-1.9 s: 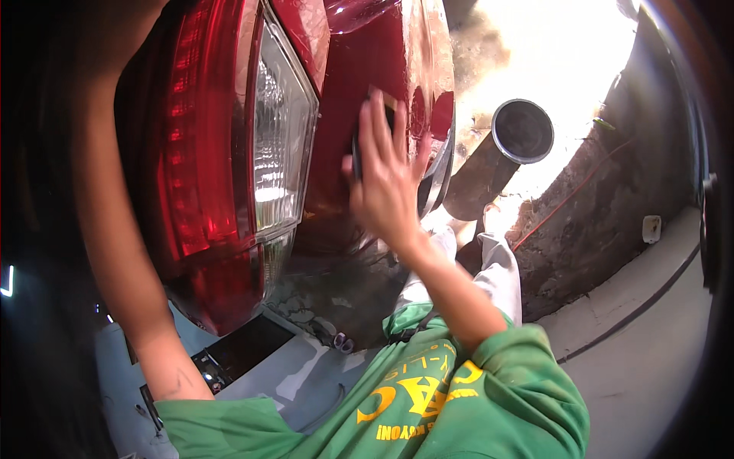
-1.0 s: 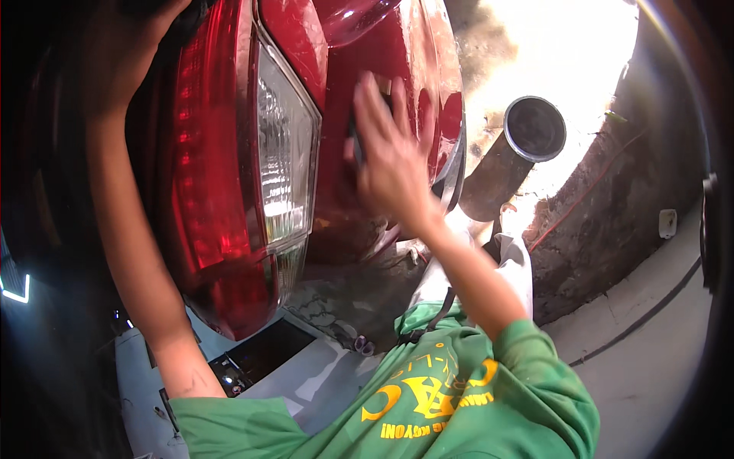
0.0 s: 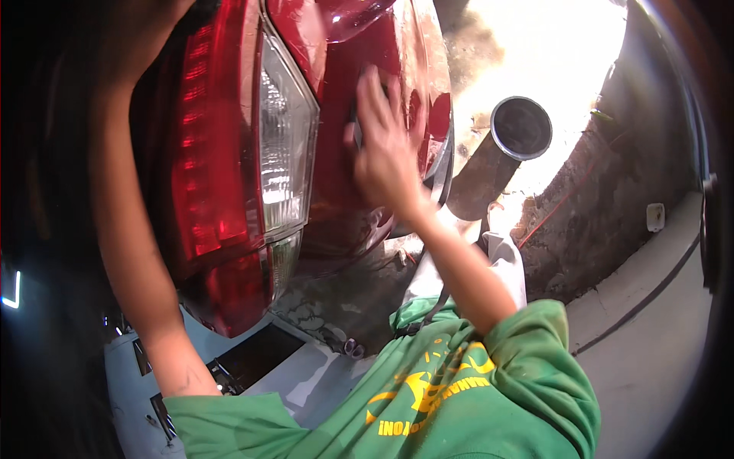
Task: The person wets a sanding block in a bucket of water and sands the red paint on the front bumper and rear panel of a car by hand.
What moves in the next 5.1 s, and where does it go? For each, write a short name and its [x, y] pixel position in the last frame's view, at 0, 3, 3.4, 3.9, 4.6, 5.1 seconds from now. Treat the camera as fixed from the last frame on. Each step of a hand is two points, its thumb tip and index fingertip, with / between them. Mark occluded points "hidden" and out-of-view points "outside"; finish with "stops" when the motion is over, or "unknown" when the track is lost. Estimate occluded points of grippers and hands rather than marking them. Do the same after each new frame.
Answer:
black and yellow sanding block: [374, 115] [363, 79] [373, 107] [382, 188] [377, 91] [349, 227]
right hand: [358, 120]/[370, 75] [338, 102]/[347, 50] [355, 127]/[371, 79] [361, 187]/[370, 138] [357, 121]/[356, 69] [339, 239]/[332, 192]

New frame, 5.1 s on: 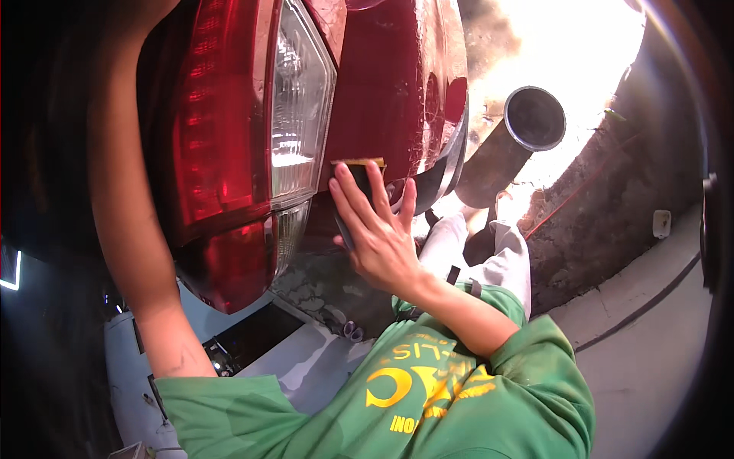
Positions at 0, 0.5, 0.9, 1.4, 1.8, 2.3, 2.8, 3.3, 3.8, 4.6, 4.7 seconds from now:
black and yellow sanding block: [359, 201] [386, 134] [395, 133] [419, 48] [393, 56] [363, 113] [382, 153] [385, 51] [374, 143] [386, 118] [389, 103]
right hand: [348, 212]/[343, 163] [374, 145]/[387, 95] [371, 140]/[384, 89] [394, 65]/[406, 25] [362, 80]/[374, 37] [340, 154]/[348, 101] [359, 158]/[371, 109] [356, 86]/[368, 36] [353, 162]/[358, 106] [366, 124]/[383, 77] [368, 107]/[388, 60]

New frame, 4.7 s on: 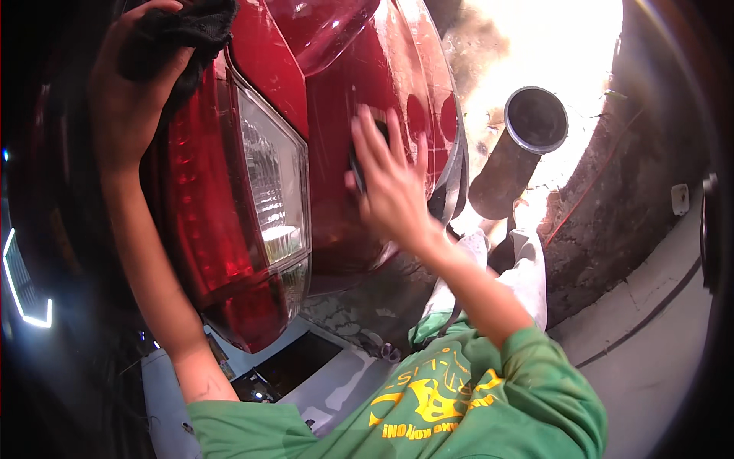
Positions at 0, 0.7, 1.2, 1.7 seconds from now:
black and yellow sanding block: [370, 151] [372, 186] [362, 138] [405, 59]
black cloth: [181, 39] [171, 62] [185, 65] [208, 73]
left hand: [182, 37]/[177, 3] [190, 43]/[173, 6] [177, 27]/outside [221, 13]/outside
right hand: [351, 158]/[361, 109] [351, 178]/[358, 129] [345, 157]/[348, 109] [381, 87]/[386, 49]

